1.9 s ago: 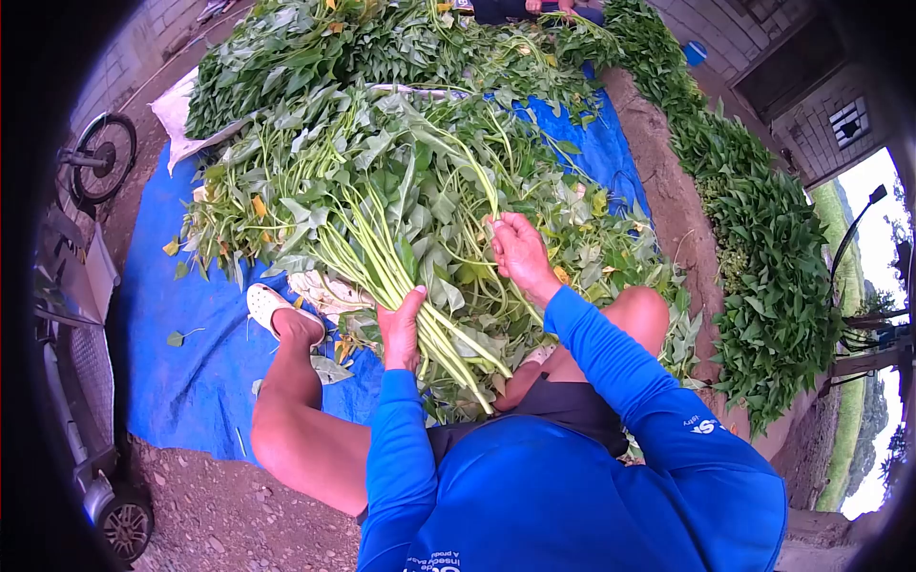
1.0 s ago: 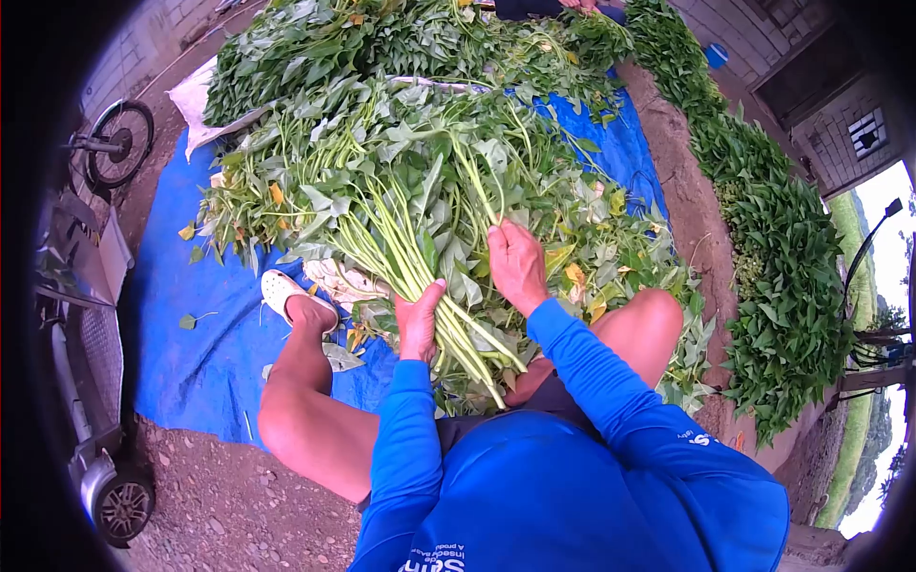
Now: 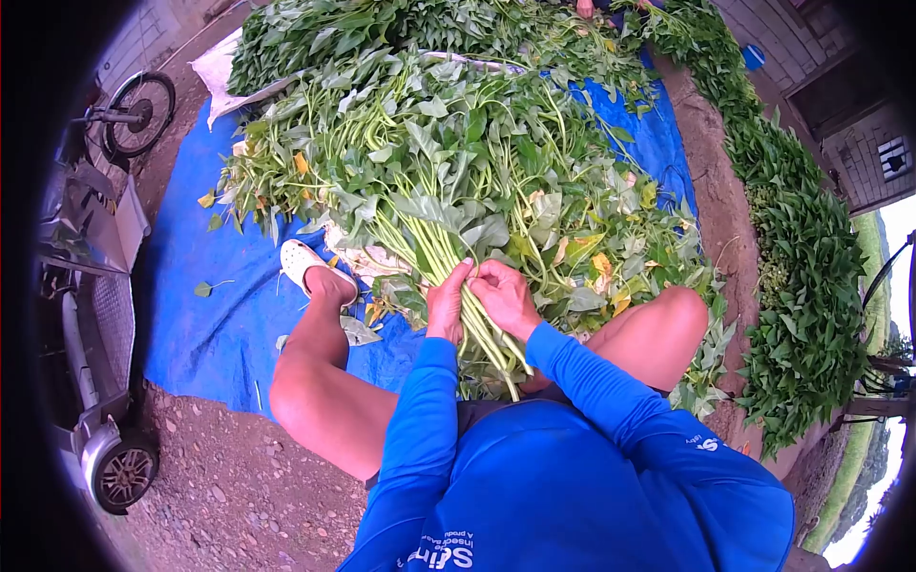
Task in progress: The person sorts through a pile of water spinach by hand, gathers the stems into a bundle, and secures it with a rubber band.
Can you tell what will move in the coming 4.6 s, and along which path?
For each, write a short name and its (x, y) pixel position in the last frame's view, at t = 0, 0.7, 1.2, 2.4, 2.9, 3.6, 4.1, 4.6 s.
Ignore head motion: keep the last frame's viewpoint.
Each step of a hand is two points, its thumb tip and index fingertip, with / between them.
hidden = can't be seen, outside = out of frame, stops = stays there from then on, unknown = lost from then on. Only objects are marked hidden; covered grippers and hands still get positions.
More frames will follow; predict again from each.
bundle of water spinach: (435, 250) (427, 249) (407, 239) (395, 225) (384, 215) (383, 197) (369, 190) (316, 215)
left hand: (469, 263)/(467, 267) (450, 247)/(455, 249) (434, 249)/(426, 237) (389, 222)/(394, 216) (378, 193)/(380, 200) (406, 167)/(402, 173) (396, 161)/(398, 167) (329, 181)/(330, 189)
right hand: (472, 280)/(472, 279) (623, 266)/(625, 261) (513, 326)/(506, 328) (553, 363)/(547, 344) (539, 322)/(529, 307) (506, 286)/(498, 287) (478, 309)/(470, 312) (620, 252)/(631, 234)

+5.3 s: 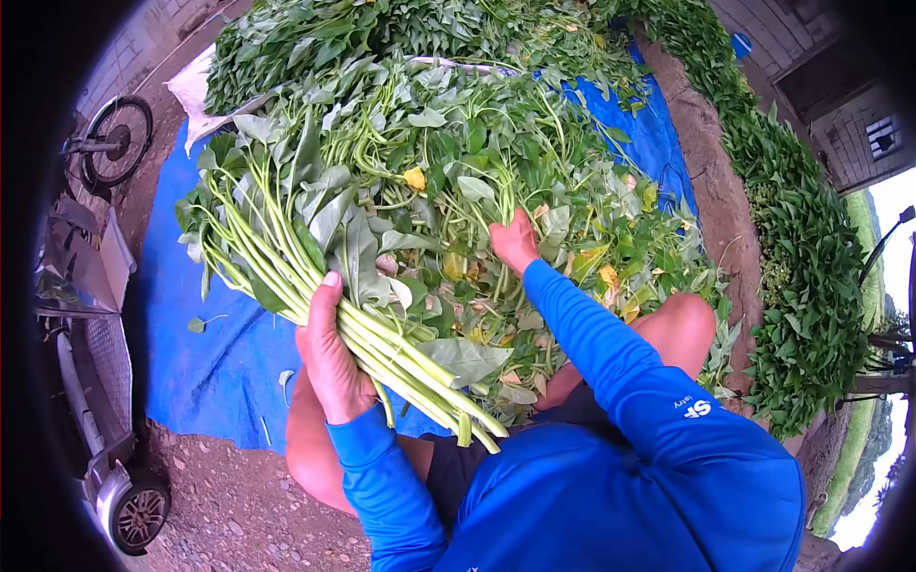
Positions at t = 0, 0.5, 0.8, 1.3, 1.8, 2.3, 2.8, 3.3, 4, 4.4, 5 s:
bundle of water spinach: (301, 279) (314, 281) (318, 283) (355, 271) (374, 266) (405, 265) (421, 277) (430, 299) (429, 281) (380, 282) (387, 284)
leafy water spinach stem: (507, 203) (549, 130) (523, 171) (565, 140) (595, 146) (596, 110) (505, 151) (444, 281) hidden hidden hidden
left hand: (333, 277)/(337, 259) (346, 279)/(346, 258) (355, 282)/(350, 262) (387, 279)/(391, 275) (408, 282)/(412, 278) (440, 283)/(441, 281) (458, 293)/(455, 283) (455, 300)/(440, 297) (469, 317)/(455, 301) (423, 299)/(410, 287) (429, 301)/(422, 294)
right hand: (496, 226)/(518, 210) (563, 187)/(566, 174) (557, 194)/(555, 194) (597, 217)/(583, 205) (649, 203)/(636, 186) (641, 197)/(633, 172) (537, 235)/(531, 208) (486, 327)/(477, 312) (416, 196)/(420, 197) (540, 244)/(545, 242) (541, 196)/(530, 199)

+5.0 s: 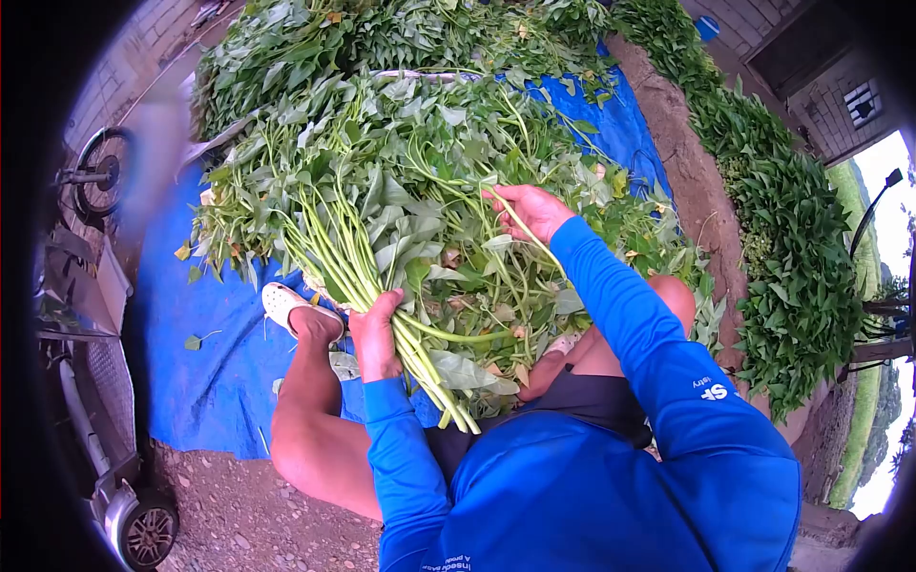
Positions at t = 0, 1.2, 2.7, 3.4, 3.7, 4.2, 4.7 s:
bundle of water spinach: (355, 279) (380, 290) (324, 293) (352, 317) (371, 293) (351, 243) (376, 252)
leafy water spinach stem: (475, 186) (387, 225) hidden hidden hidden hidden hidden
left hand: (394, 291)/(388, 286) (416, 295)/(415, 289) (370, 298)/(372, 278) (375, 280)/(369, 270) (386, 257)/(382, 250) (385, 236)/(387, 234) (412, 252)/(400, 235)
right hand: (497, 186)/(487, 191) (424, 254)/(411, 234) (525, 319)/(496, 311) (566, 394)/(564, 385) (581, 366)/(584, 341) (617, 270)/(623, 254) (477, 330)/(483, 318)

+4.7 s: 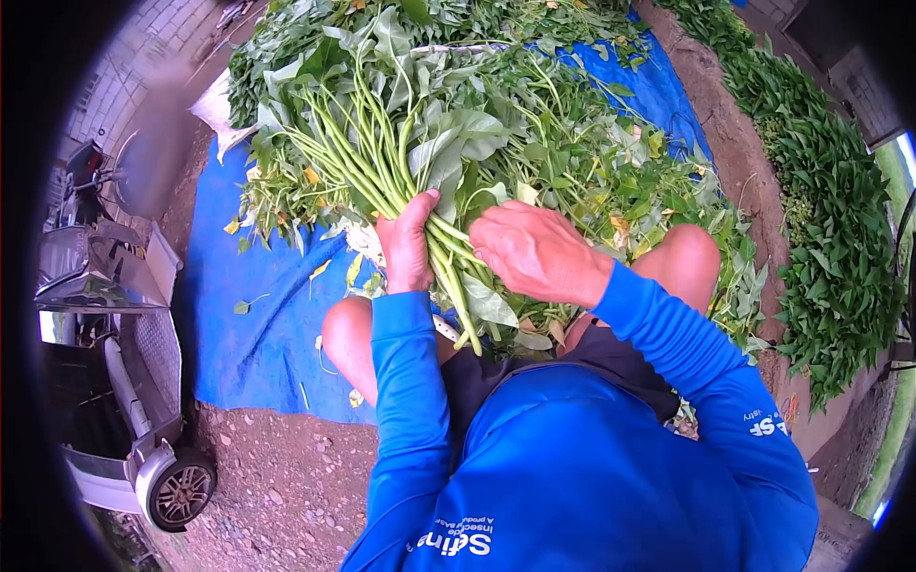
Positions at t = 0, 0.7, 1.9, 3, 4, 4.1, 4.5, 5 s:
bundle of water spinach: (394, 193) (353, 221) (373, 212) (418, 187) (387, 187) (388, 185) (381, 177) (403, 184)
leafy water spinach stem: hidden (542, 197) (587, 64) (442, 165) hidden hidden hidden hidden
large pale leaf: hidden hidden (548, 40) hidden (538, 145) (534, 143) (550, 149) (576, 162)
left hand: (430, 195)/(421, 182) (378, 211)/(378, 212) (400, 214)/(398, 208) (454, 204)/(452, 194) (408, 181)/(409, 179) (410, 184)/(409, 186) (417, 176)/(407, 171) (435, 191)/(426, 175)
right hand: (483, 259)/(490, 248) (549, 216)/(554, 214) (613, 104)/(614, 96) (462, 216)/(460, 159) (562, 249)/(559, 238) (560, 269)/(556, 267) (558, 353)/(563, 354) (538, 259)/(530, 243)

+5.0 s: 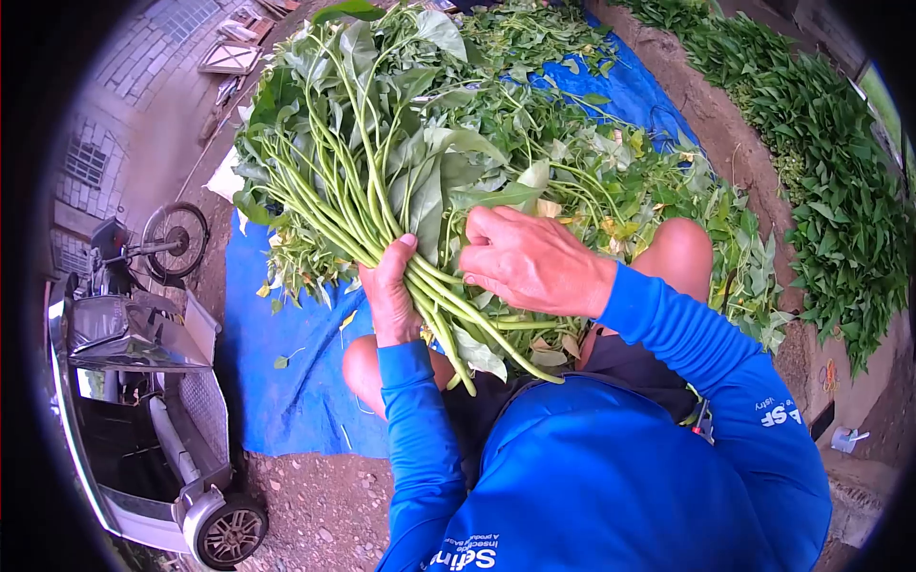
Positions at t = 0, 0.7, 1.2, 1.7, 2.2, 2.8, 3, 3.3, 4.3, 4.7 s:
bundle of water spinach: (375, 236) (311, 209) (485, 86) (616, 129) (588, 295) (563, 333) (569, 336) (582, 333) (580, 338) (569, 341)
large pale leaf: (530, 183) (705, 184) hidden hidden hidden hidden hidden hidden hidden hidden
left hand: (405, 236)/(400, 224) (339, 209)/(331, 201) (404, 111)/(405, 75) (555, 134)/(572, 103) (535, 309)/(540, 284) (516, 324)/(490, 311) (527, 319)/(503, 309) (527, 329)/(526, 314) (546, 352)/(541, 330) (527, 357)/(528, 335)
right hand: (488, 275)/(478, 263) (742, 146)/(770, 133) (655, 376)/(635, 372) (726, 271)/(709, 242) (550, 281)/(561, 282) (570, 356)/(562, 340) (576, 362)/(568, 348) (548, 341)/(526, 301) (587, 321)/(568, 293) (558, 349)/(559, 341)

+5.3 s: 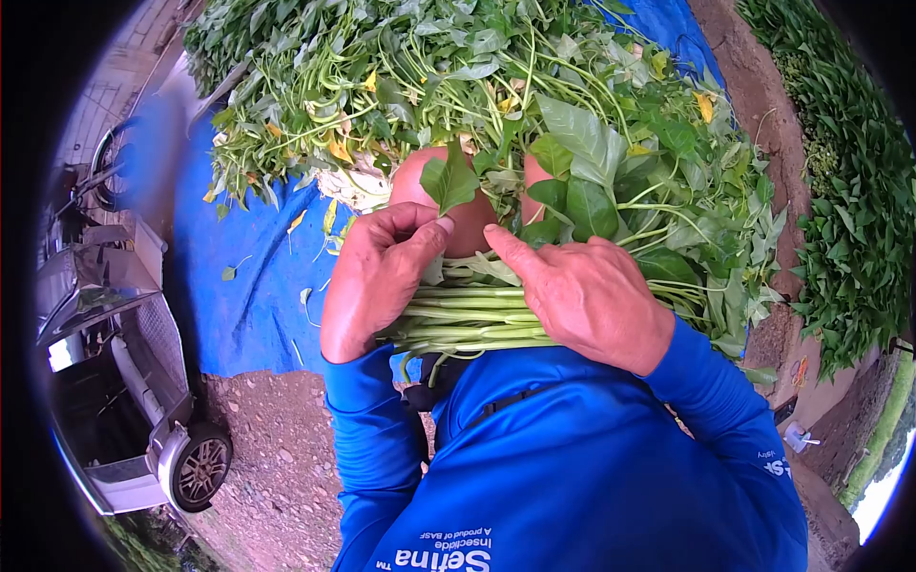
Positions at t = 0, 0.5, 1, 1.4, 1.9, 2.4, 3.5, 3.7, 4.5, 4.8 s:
bundle of water spinach: (551, 297) (538, 289) (535, 291) (541, 295) (566, 303) (570, 301) (568, 302) (577, 302) (594, 309) (597, 307)
small green leaf: (449, 180) (384, 193) (305, 205) (233, 234) hidden hidden hidden hidden hidden hidden
left hand: (445, 226)/(448, 233) (413, 229)/(422, 242) (336, 225)/(338, 239) (209, 242)/(181, 244) (514, 284)/(522, 263) (509, 223)/(502, 219) (550, 221)/(505, 212) (567, 250)/(522, 240) (581, 268)/(566, 256) (588, 261)/(556, 272)
right hand: (534, 301)/(522, 251) (450, 295)/(444, 290) (462, 328)/(462, 296) (468, 342)/(464, 293) (535, 307)/(541, 279) (546, 276)/(551, 266) (567, 306)/(563, 291) (578, 307)/(574, 294) (614, 368)/(611, 307) (614, 362)/(609, 313)

